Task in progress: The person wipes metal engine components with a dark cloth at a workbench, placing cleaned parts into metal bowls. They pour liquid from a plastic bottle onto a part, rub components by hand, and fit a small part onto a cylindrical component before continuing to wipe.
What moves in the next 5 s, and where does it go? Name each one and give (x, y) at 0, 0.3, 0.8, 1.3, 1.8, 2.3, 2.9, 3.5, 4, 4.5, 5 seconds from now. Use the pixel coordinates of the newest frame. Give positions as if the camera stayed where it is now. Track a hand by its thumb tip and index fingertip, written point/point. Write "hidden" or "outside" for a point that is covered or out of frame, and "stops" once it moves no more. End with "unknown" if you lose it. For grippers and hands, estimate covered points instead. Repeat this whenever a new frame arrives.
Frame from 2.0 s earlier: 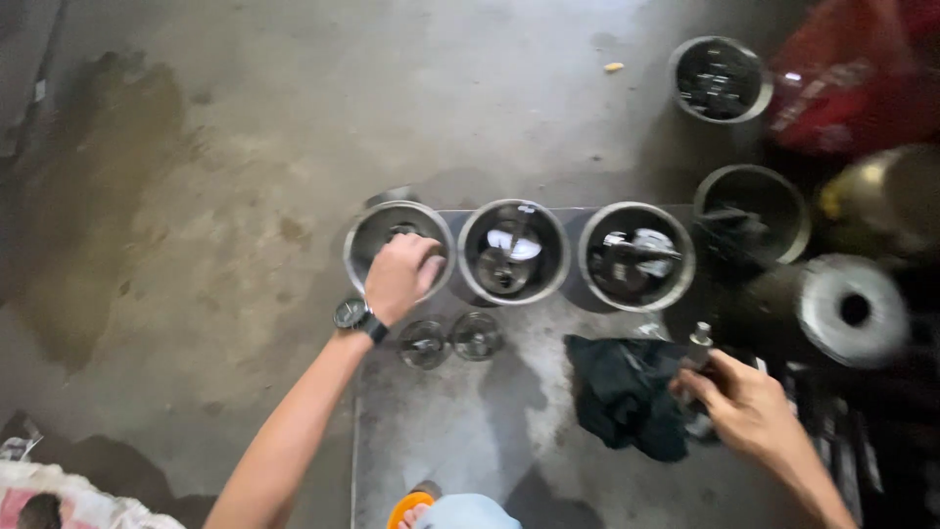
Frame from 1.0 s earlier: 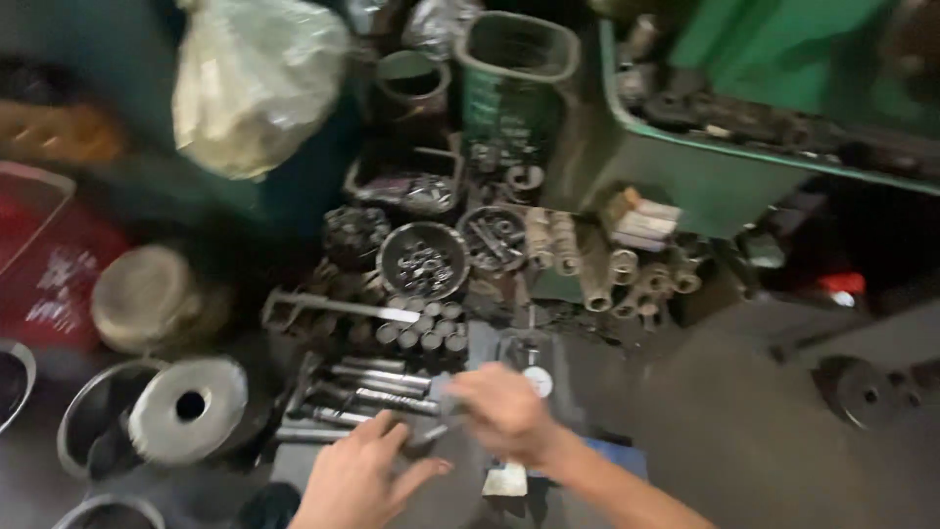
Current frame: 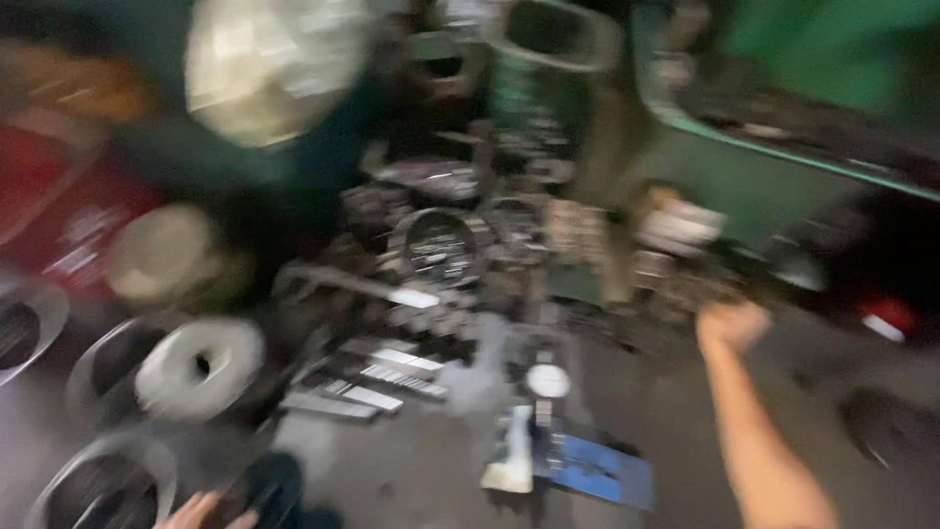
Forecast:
dark cloth: (273, 492) (273, 492) (273, 492) (273, 492) (273, 492) (273, 492) (273, 492) (273, 492) (273, 492) (280, 525) outside
left hand: (258, 498)/(239, 473) outside outside outside outside outside outside outside outside outside outside
right hand: (686, 284)/(689, 277) (476, 286)/(472, 276) outside/(268, 524) (275, 528)/(277, 513) (321, 475)/(350, 459) (340, 452)/(346, 440) outside (255, 498)/(255, 484) (427, 273)/(440, 271) (299, 451)/(316, 444) (234, 511)/(222, 497)

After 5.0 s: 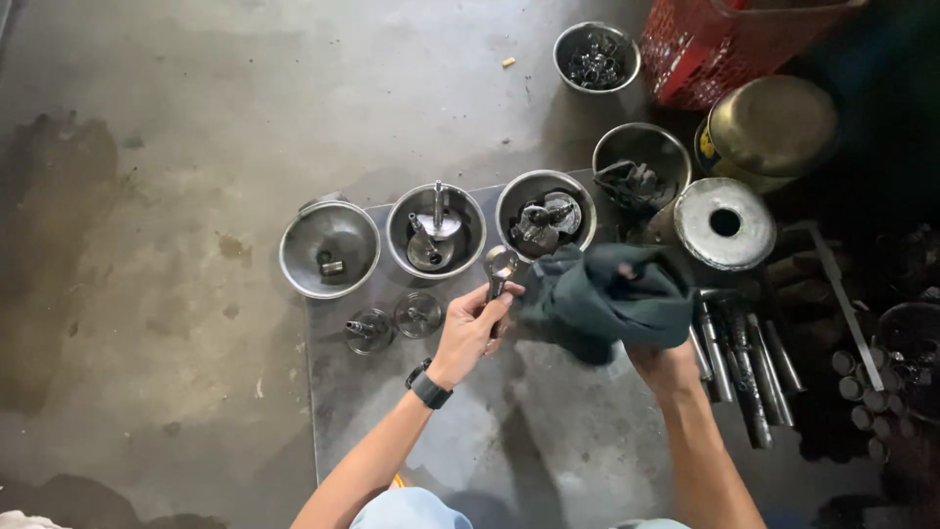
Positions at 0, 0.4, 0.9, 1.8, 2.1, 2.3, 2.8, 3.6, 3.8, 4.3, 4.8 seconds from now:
dark cloth: (609, 298) (590, 307) (608, 314) (574, 323) (583, 331) (570, 350) (574, 339) (580, 344) (585, 335) (576, 350) (554, 363)
metal connecting rod: (498, 287) (548, 303) (512, 228) (566, 340) (552, 342) (562, 347) (540, 312) (566, 333) (559, 315) (578, 332) (546, 330)
left hand: (506, 299)/(520, 294) (561, 332)/(558, 306) (541, 257)/(535, 254) (568, 358)/(561, 370) (560, 349)/(555, 359) (567, 359)/(556, 371) (535, 325)/(540, 325) (560, 345)/(560, 341) (558, 331)/(558, 325) (564, 344)/(561, 334) (531, 351)/(517, 348)
right hand: (650, 306)/(634, 287) (597, 316)/(594, 304) (681, 334)/(670, 329) (605, 289)/(597, 297) (584, 311)/(582, 298) (592, 295)/(589, 307) (596, 305)/(591, 300) (616, 286)/(611, 292) (603, 302)/(602, 290) (584, 317)/(583, 309) (564, 328)/(575, 313)

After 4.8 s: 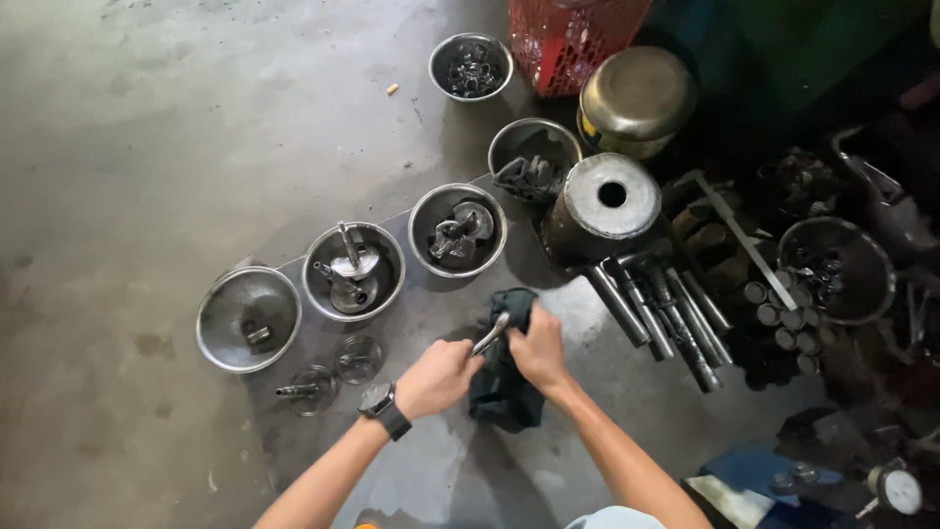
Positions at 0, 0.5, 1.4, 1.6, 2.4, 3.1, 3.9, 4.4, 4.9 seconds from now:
dark cloth: (507, 367) (499, 370) (509, 371) (509, 373) (488, 380) (517, 375) (621, 188) (625, 180) (625, 180)
metal connecting rod: (486, 339) (426, 305) (431, 340) (436, 349) (435, 384) (485, 350) (558, 265) (603, 213) (605, 204)
left hand: (477, 364)/(463, 364) (442, 321)/(448, 316) (444, 347)/(434, 333) (442, 344)/(435, 334) (433, 348)/(453, 355) (502, 357)/(493, 346) (600, 219)/(638, 175) (591, 215)/(617, 168) (590, 204)/(617, 163)
right hand: (508, 332)/(514, 314) (518, 354)/(509, 348) (535, 349)/(526, 344) (540, 346)/(528, 342) (503, 380)/(496, 379) (536, 377)/(530, 337) (666, 204)/(682, 174) (874, 199)/(912, 154) outside

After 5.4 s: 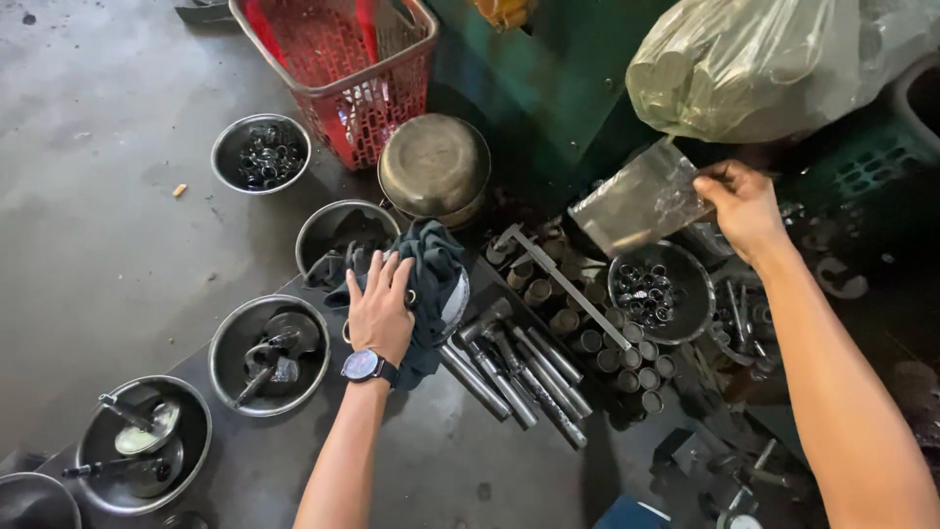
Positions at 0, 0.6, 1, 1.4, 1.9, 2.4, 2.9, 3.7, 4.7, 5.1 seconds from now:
metal connecting rod: (408, 298) (399, 306) (401, 317) (399, 319) (338, 402) (259, 508) outside outside outside outside
small clear plastic bag: (642, 201) hidden hidden hidden hidden hidden hidden (339, 436) (326, 453) (326, 453)
clear plastic bag of pink-labelled tubes: hidden hidden hidden (671, 205) (611, 225) outside (283, 496) outside outside outside
left hand: (398, 304)/(407, 260) (392, 311)/(404, 259) (390, 309)/(406, 267) (390, 314)/(404, 270) (390, 308)/(401, 259) (255, 465)/(291, 430) (302, 504)/(314, 481) outside outside outside/(267, 524)
right hand: (697, 183)/(696, 181) (731, 168)/(742, 167) (665, 218)/(680, 201) (706, 194)/(706, 183) (643, 201)/(640, 190) (377, 421)/(353, 413) (336, 450)/(332, 445) (379, 433)/(371, 430) (366, 496)/(351, 482) (350, 503)/(347, 483)

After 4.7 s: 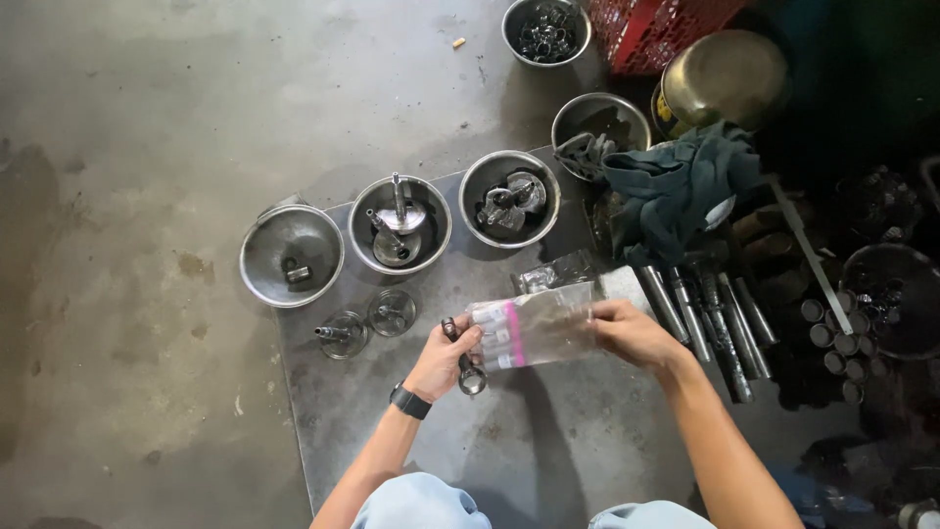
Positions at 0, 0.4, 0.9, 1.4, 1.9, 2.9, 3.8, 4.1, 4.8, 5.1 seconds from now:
metal connecting rod: (461, 356) (463, 347) (482, 366) (477, 320) (482, 304) (478, 313) (482, 316) (491, 323) (482, 318) (477, 317)
clear plastic bag of pink-labelled tubes: (532, 328) (532, 330) (527, 367) (552, 303) (558, 294) stops
small plastic bottle with pink label: hidden hidden hidden (605, 280) (515, 289) (512, 297) stops
left hand: (477, 329)/(479, 326) (488, 319)/(494, 311) (507, 348)/(512, 349) (496, 286)/(504, 289) (513, 283)/(527, 277) (509, 289)/(522, 280) (505, 285)/(503, 294) (512, 290)/(508, 293) (504, 288)/(512, 288) (502, 286)/(518, 285)
right hand: (577, 326)/(560, 313) (551, 330)/(545, 317) (532, 369)/(527, 354) (597, 283)/(606, 273) (533, 305)/(513, 288) (532, 312)/(512, 293) (521, 324)/(497, 294) (523, 322)/(498, 299) (524, 309)/(509, 294) (534, 306)/(515, 303)

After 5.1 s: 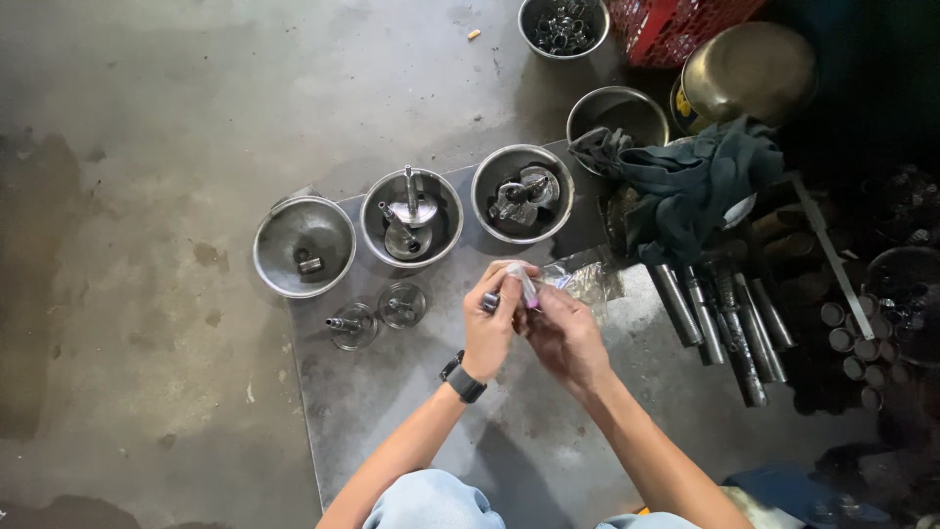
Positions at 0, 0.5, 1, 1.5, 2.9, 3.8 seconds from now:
metal connecting rod: (491, 306) (496, 307) (514, 310) (479, 322) (515, 339) (521, 343)
small plastic bottle with pink label: (524, 287) (523, 284) (526, 286) (477, 279) (503, 299) (513, 306)
left hand: (517, 275)/(533, 275) (525, 280)/(530, 276) (535, 282)/(525, 284) (462, 260)/(485, 275) (511, 293)/(529, 297) (535, 303)/(539, 309)
right hand: (548, 297)/(529, 294) (536, 308)/(514, 284) (526, 305)/(511, 290) (512, 327)/(502, 312) (556, 311)/(561, 293) (549, 310)/(552, 289)

